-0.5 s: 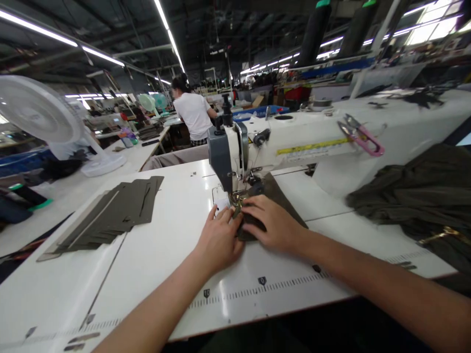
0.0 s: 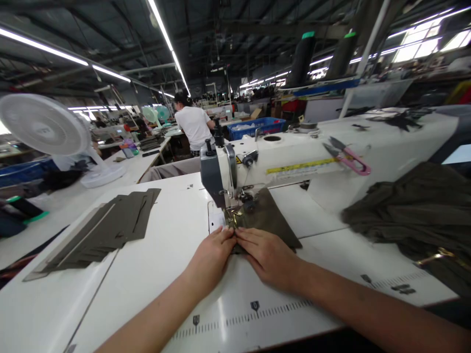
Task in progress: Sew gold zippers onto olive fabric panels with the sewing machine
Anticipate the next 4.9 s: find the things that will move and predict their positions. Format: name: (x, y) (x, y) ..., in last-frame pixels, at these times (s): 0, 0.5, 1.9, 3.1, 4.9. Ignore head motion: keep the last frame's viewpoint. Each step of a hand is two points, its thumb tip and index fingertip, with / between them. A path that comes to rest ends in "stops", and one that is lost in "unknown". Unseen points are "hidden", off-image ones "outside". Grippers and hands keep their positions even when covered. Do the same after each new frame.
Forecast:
olive fabric panel with gold zipper: (261, 218) (259, 211) (256, 209) (254, 209) (272, 239)
left hand: (229, 248)/(240, 241) (228, 238)/(239, 230) (225, 234)/(233, 234) (228, 229)/(231, 230) (261, 271)/(273, 261)
right hand: (244, 252)/(233, 239) (242, 240)/(230, 230) (243, 229)/(232, 225) (238, 223)/(234, 223) unknown

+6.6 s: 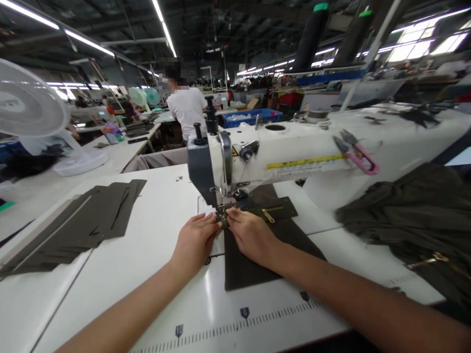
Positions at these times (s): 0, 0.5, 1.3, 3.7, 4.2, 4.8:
olive fabric panel with gold zipper: hidden hidden hidden hidden outside (306, 327)
slotted olive fabric strip: hidden hidden hidden (158, 259) (158, 275) (159, 290)
right hand: (232, 226)/(225, 223) (232, 222)/(225, 221) (230, 220)/(224, 223) outside/(469, 300) outside outside

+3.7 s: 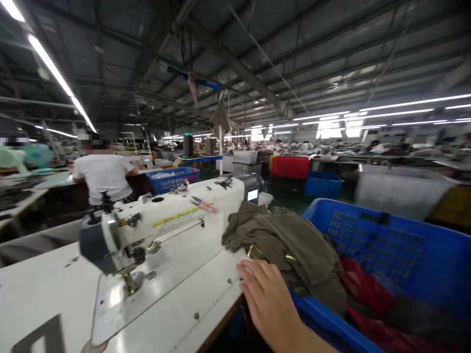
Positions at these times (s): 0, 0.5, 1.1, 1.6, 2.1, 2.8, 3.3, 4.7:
olive fabric panel with gold zipper: hidden (286, 229) (188, 338) outside outside outside (179, 333) (175, 334)
slotted olive fabric strip: (40, 339) outside outside outside outside outside outside outside
right hand: (246, 277)/(237, 265) (297, 220)/(298, 225) outside outside (209, 320)/(209, 333) (112, 339)/(122, 331) (181, 273)/(192, 280) (145, 345)/(134, 322)

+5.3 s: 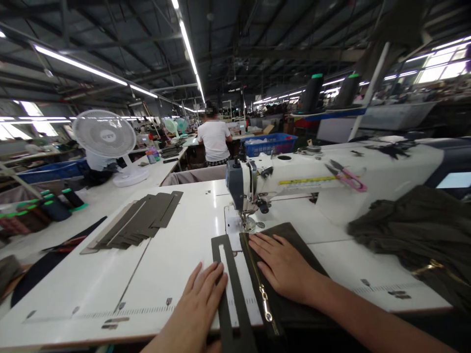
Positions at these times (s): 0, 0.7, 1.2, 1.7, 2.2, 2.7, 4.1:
olive fabric panel with gold zipper: (283, 275) (292, 278) (291, 282) (291, 267) (291, 277) (291, 276) (284, 253)
slotted olive fabric strip: (232, 292) (261, 272) (257, 291) (251, 267) (258, 276) (259, 284) (256, 263)
left hand: (222, 337)/(232, 277) (237, 257)/(247, 250) (242, 257)/(251, 252) (239, 258)/(250, 244) (243, 257)/(253, 251) (243, 260)/(254, 251) (246, 238)/(255, 233)
right hand: (261, 264)/(248, 245) (264, 269)/(250, 247) (259, 260)/(248, 240) (258, 258)/(249, 236) (263, 266)/(255, 239) (264, 268)/(250, 244) (259, 244)/(249, 227)

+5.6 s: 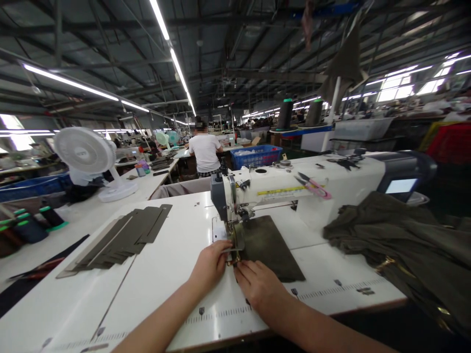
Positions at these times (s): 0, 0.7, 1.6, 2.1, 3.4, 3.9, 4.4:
olive fabric panel with gold zipper: (265, 248) (265, 243) (258, 230) (257, 232) (261, 227) stops
slotted olive fabric strip: (235, 242) (240, 242) (237, 232) (235, 239) (239, 233) stops
left hand: (224, 253)/(235, 246) (230, 255)/(239, 251) (227, 241)/(233, 238) (228, 238)/(232, 244) (234, 251)/(239, 251) (236, 251)/(238, 252) (237, 254)/(239, 256)
right hand: (242, 276)/(234, 271) (247, 275)/(239, 279) (237, 251)/(232, 250) (238, 234)/(234, 239) (244, 229)/(243, 232) (243, 227)/(244, 231) (245, 224)/(245, 225)

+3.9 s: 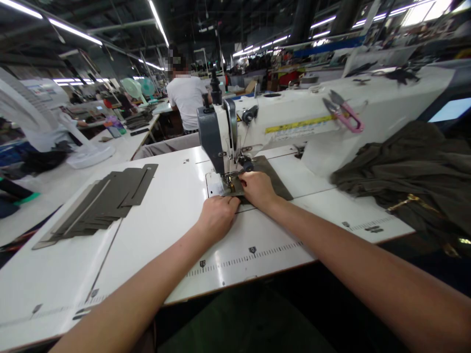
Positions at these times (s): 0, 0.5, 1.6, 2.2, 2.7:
left hand: (232, 205)/(235, 206) (234, 208)/(236, 210) (229, 201)/(234, 200) (227, 192)/(229, 194) (225, 193)/(226, 196)
right hand: (239, 180)/(239, 184) (241, 177)/(240, 179) (247, 193)/(235, 196) (242, 184)/(236, 189) (241, 184)/(236, 191)

